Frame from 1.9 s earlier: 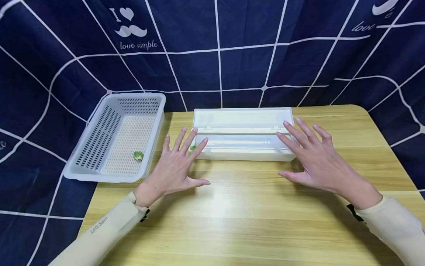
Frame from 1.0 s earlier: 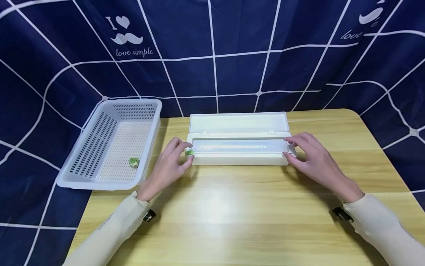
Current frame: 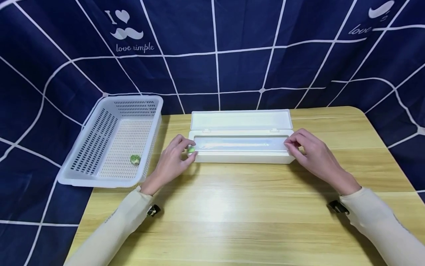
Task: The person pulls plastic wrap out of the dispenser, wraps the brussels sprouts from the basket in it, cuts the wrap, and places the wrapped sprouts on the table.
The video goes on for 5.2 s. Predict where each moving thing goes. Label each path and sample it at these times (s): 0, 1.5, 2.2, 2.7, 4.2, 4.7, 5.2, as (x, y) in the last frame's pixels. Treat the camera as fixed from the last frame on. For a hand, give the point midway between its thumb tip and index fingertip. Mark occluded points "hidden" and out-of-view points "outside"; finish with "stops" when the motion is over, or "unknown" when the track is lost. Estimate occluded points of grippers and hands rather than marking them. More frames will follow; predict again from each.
left hand: (201, 150) (207, 148) (203, 144) (204, 145) (203, 140) stops
right hand: (295, 146) (294, 134) (294, 135) (289, 137) (293, 134) stops

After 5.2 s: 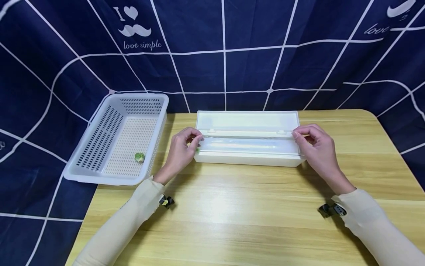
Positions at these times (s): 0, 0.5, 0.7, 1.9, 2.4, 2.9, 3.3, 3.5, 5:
left hand: (207, 138) (207, 137) (207, 136) (206, 134) (205, 132) (205, 131) (205, 130) (204, 131) (202, 129)
right hand: (302, 135) (302, 133) (304, 134) (307, 130) (309, 131) (311, 129) (312, 130) (313, 130) (317, 129)

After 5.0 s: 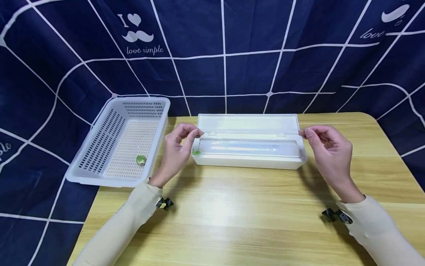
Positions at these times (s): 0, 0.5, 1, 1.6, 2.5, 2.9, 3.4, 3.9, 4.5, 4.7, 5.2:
right hand: (316, 131) (318, 130) (321, 129) (323, 129) (326, 129) (328, 129) (331, 129) (334, 129) (336, 129) (336, 129) (339, 129)

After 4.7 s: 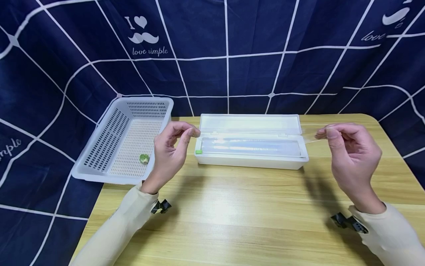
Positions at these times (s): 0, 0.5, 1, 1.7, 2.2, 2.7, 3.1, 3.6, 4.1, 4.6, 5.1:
clear plastic wrap: (254, 140) (254, 140) (255, 140) (256, 141) (256, 146) (256, 153) (256, 160) (256, 166) (257, 174) (253, 180) (252, 186)
left hand: (198, 129) (197, 130) (196, 131) (195, 135) (195, 144) (196, 157) (198, 172) (204, 189) (204, 200) (204, 209) (205, 215)
right hand: (337, 129) (340, 128) (341, 130) (345, 133) (348, 140) (348, 152) (347, 161) (346, 171) (339, 190) (329, 213) (323, 225)

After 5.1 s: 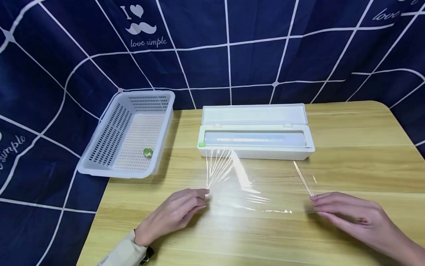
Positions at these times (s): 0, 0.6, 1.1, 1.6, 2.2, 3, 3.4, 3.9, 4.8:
left hand: (209, 207) (213, 209) (213, 208) (215, 204) (214, 210) (211, 209) (208, 196) (201, 178) (173, 145)
right hand: (330, 215) (323, 212) (318, 216) (313, 212) (321, 217) (324, 215) (323, 198) (324, 169) (319, 152)

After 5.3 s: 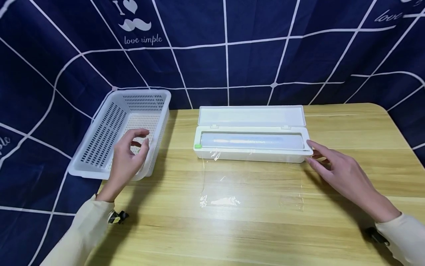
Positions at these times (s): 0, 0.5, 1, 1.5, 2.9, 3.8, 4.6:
green brussels sprout: (143, 154) (143, 154) (143, 154) (143, 154) (139, 148) (138, 137) (143, 134)
left hand: (152, 137) (145, 134) (145, 136) (148, 140) (145, 149) (144, 137) (147, 135)

